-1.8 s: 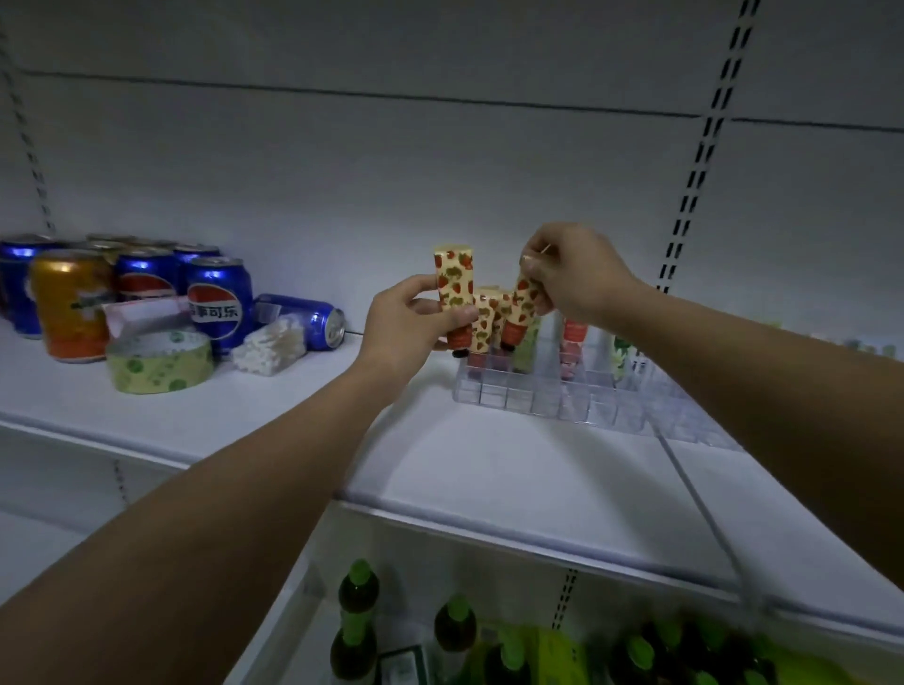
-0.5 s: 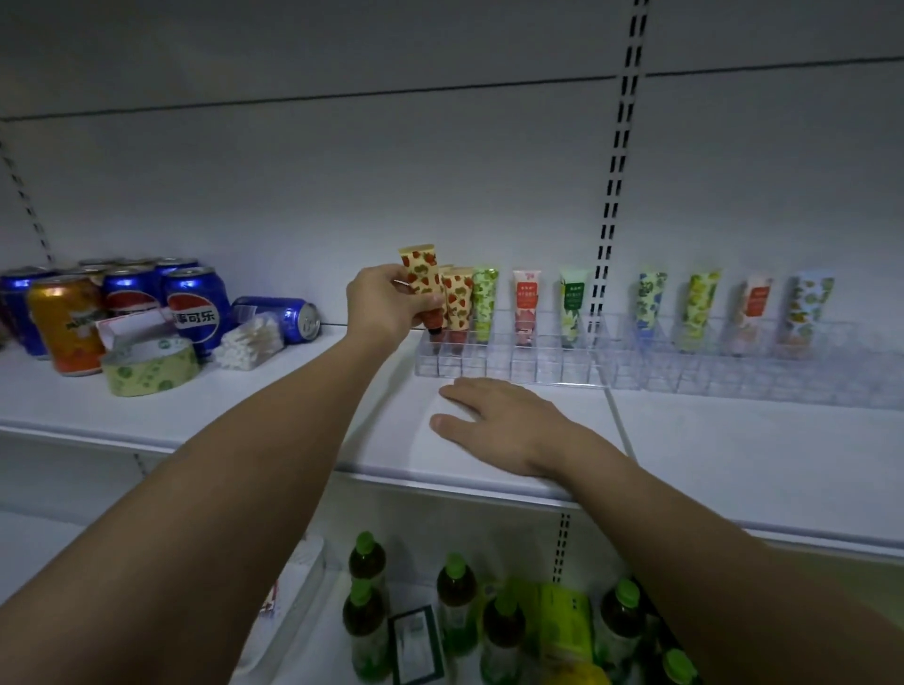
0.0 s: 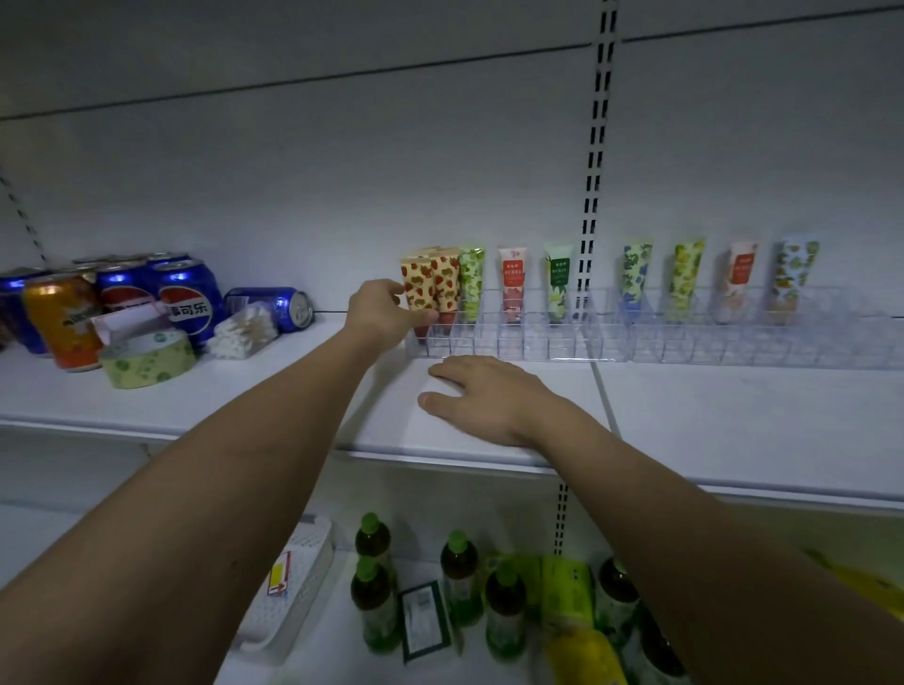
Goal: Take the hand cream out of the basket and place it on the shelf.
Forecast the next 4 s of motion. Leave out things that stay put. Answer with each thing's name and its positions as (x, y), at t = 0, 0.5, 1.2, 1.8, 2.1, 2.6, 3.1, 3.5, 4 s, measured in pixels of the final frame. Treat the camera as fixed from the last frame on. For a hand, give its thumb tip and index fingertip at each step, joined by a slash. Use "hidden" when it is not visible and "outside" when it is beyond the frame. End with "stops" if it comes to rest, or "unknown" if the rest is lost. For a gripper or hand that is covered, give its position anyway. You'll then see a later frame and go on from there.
strawberry-print hand cream tube: hidden hidden hidden hidden hidden outside outside (416, 624) (335, 312)
strawberry-print hand cream tube: hidden hidden hidden hidden hidden outside outside (484, 559) (475, 338)
left hand: (436, 313)/(403, 292) (407, 377)/(387, 352) outside outside outside outside outside (440, 612)/(449, 559) (334, 301)/(330, 272)
right hand: (418, 390)/(428, 360) (440, 401)/(457, 397) outside outside outside outside outside (450, 621)/(432, 625) (454, 310)/(455, 328)

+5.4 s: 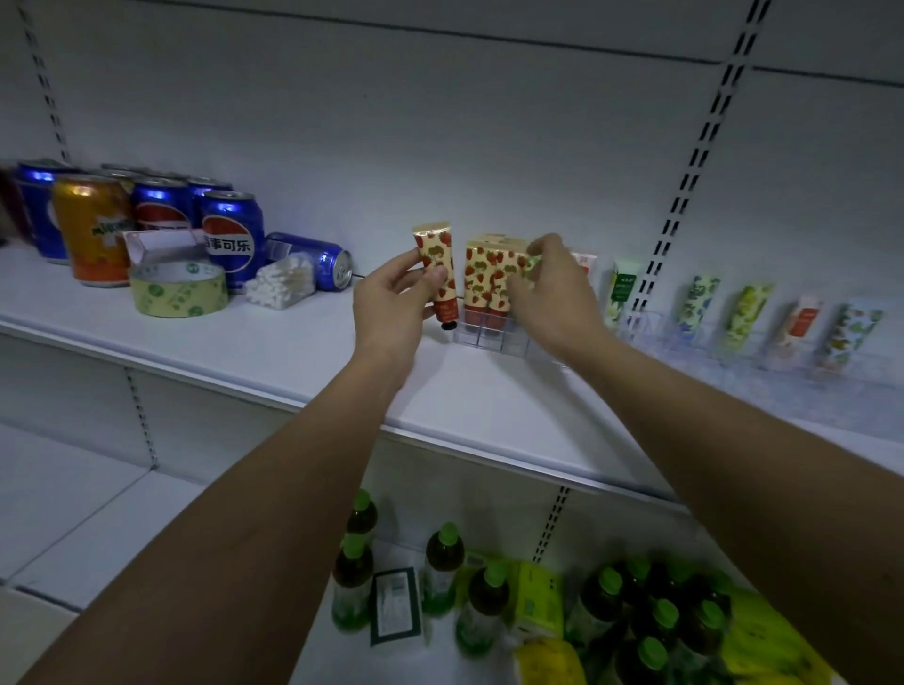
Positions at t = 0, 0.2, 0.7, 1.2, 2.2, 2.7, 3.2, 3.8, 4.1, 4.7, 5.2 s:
strawberry-print hand cream tube: (439, 274) (436, 276) (463, 260) (482, 290) (477, 298) stops
light green floral hand cream tube: hidden hidden hidden hidden hidden hidden hidden hidden outside outside (495, 683)
light green floral hand cream tube: hidden hidden hidden hidden hidden hidden hidden outside outside outside (593, 654)
left hand: (438, 269)/(426, 246) (436, 269)/(421, 250) (463, 259)/(447, 242) (486, 287)/(469, 265) (487, 412)/(456, 374) outside outside outside outside outside (530, 684)/(479, 605)
right hand: (511, 271)/(523, 250) (467, 362)/(467, 348) (460, 385)/(466, 352) (461, 385)/(468, 351) (528, 409)/(514, 419) outside outside outside outside outside (629, 674)/(621, 661)

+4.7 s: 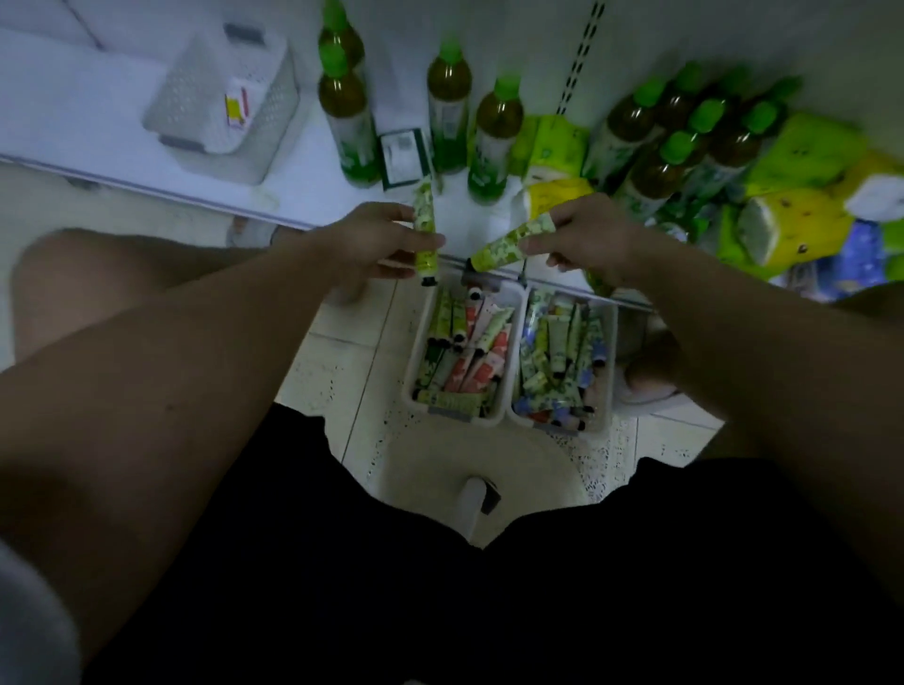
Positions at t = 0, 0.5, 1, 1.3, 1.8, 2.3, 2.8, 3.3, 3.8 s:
light green floral hand cream tube: (510, 244) outside hidden hidden outside outside outside stops
left hand: (447, 241)/(431, 223) outside unknown
right hand: (523, 242)/(543, 243) outside unknown

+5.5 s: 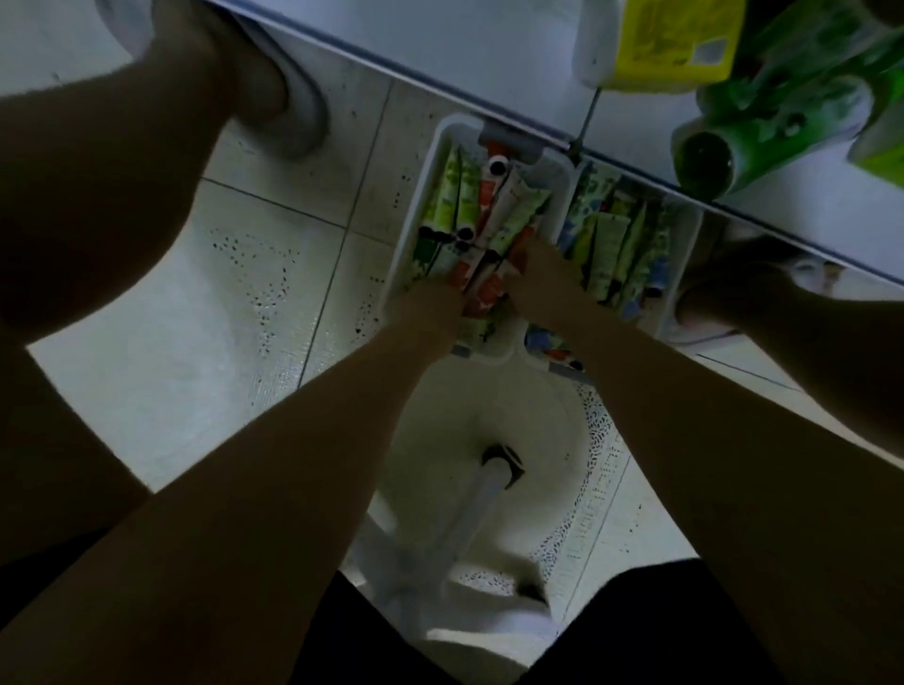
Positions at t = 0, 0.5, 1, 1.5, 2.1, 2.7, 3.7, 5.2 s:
light green floral hand cream tube: hidden (429, 254) (431, 228) (450, 10) hidden hidden hidden hidden
light green floral hand cream tube: (517, 223) (516, 226) (512, 210) (594, 35) hidden hidden hidden hidden

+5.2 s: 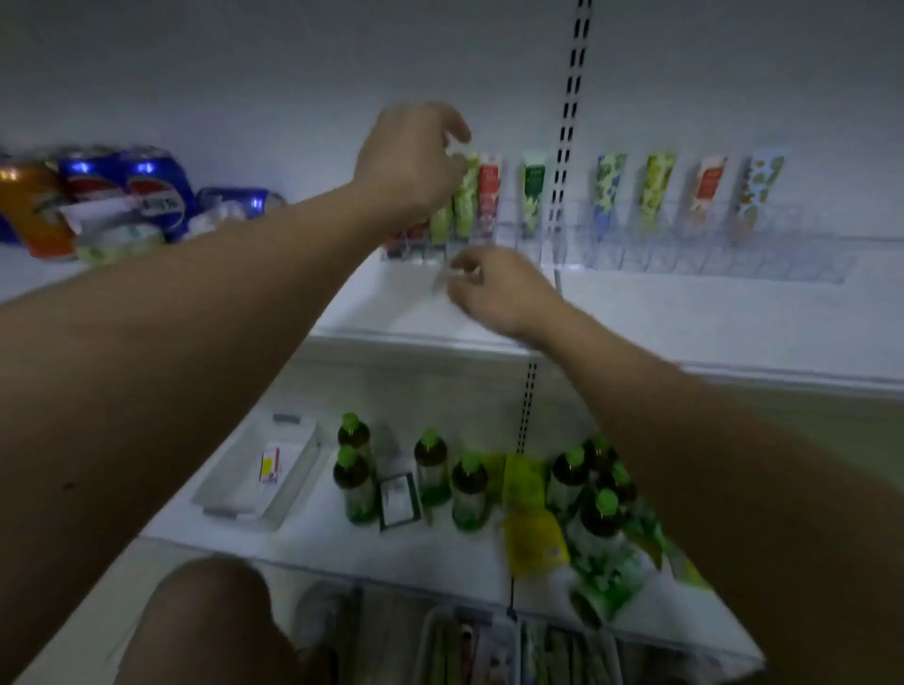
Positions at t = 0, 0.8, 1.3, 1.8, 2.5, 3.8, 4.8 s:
pink hand cream tube: hidden hidden outside (459, 675) (468, 510) (411, 179) (479, 135)
pink hand cream tube: hidden outside outside outside (509, 565) (513, 243) (513, 168)
left hand: (459, 148)/(465, 123) (426, 585)/(424, 584) outside outside (482, 505)/(477, 482) (419, 158)/(411, 133) (487, 114)/(490, 95)
right hand: (446, 275)/(450, 265) (480, 585)/(489, 602) outside outside (511, 513)/(512, 538) (519, 178)/(511, 190) (522, 103)/(511, 107)

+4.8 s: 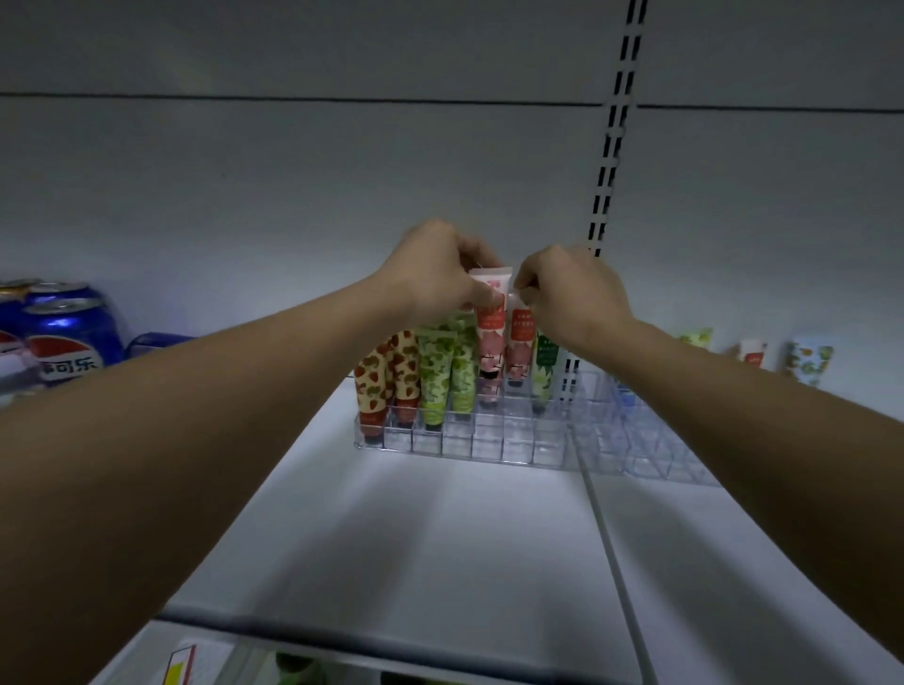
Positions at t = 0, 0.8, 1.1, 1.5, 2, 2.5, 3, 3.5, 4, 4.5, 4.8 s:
pink hand cream tube: (490, 322) (496, 337) (499, 343) (502, 349) (499, 353) (496, 383) hidden hidden hidden hidden hidden
pink hand cream tube: (520, 339) (516, 357) (521, 361) (521, 361) (521, 361) (521, 361) hidden hidden hidden hidden hidden
left hand: (499, 298)/(501, 276) (496, 298)/(497, 280) (502, 305)/(502, 280) (511, 303)/(509, 283) (507, 310)/(507, 290) (513, 321)/(506, 303) (377, 615)/(393, 607) outside outside outside outside
right hand: (535, 281)/(520, 281) (527, 348)/(524, 363) (478, 543)/(469, 497) (480, 540)/(471, 490) (480, 538)/(470, 489) (481, 536)/(469, 492) (470, 630)/(480, 625) outside outside outside outside

